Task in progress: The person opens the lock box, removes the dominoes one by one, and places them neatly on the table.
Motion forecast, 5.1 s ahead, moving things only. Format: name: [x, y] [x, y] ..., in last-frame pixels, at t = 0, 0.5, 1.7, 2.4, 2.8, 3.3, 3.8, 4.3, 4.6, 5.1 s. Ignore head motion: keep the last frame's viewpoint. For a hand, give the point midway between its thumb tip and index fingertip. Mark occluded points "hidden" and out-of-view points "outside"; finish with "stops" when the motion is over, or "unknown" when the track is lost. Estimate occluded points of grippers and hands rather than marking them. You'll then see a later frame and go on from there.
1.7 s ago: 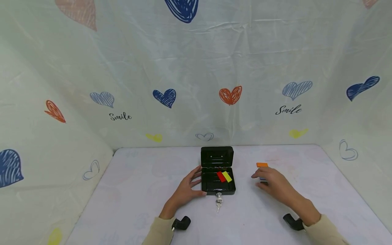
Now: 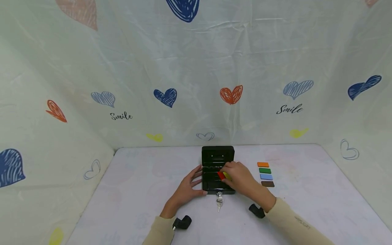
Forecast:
red domino: [221, 176] [222, 176] [218, 178] [217, 179] [217, 177] [231, 175] [251, 180] [266, 184] [270, 188] [270, 190]
right hand: [220, 179] [220, 180] [215, 181] [214, 182] [215, 180] [228, 179] [248, 184] [264, 189] [266, 192] [267, 195]

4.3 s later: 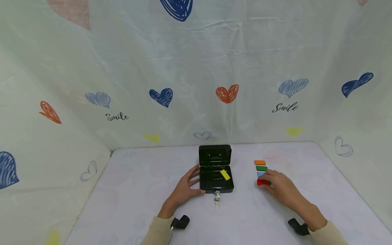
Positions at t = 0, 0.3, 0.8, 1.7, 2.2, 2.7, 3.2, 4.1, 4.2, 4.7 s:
red domino: [263, 182] [267, 186] [267, 188] stops
right hand: [260, 187] [263, 189] [264, 193] [263, 192] [263, 193] [250, 189] [227, 183] [220, 178] stops

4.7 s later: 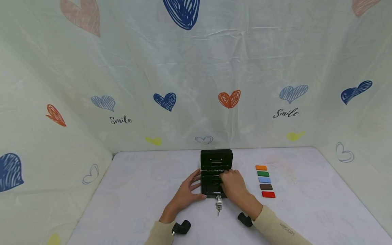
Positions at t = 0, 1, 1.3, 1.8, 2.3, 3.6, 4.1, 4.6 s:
yellow domino: [222, 179] [218, 182] [218, 182] [226, 180] [247, 183] [270, 198] [271, 201] [272, 203]
right hand: [220, 184] [215, 185] [215, 185] [222, 184] [242, 186] [265, 203] [266, 206] [267, 208]

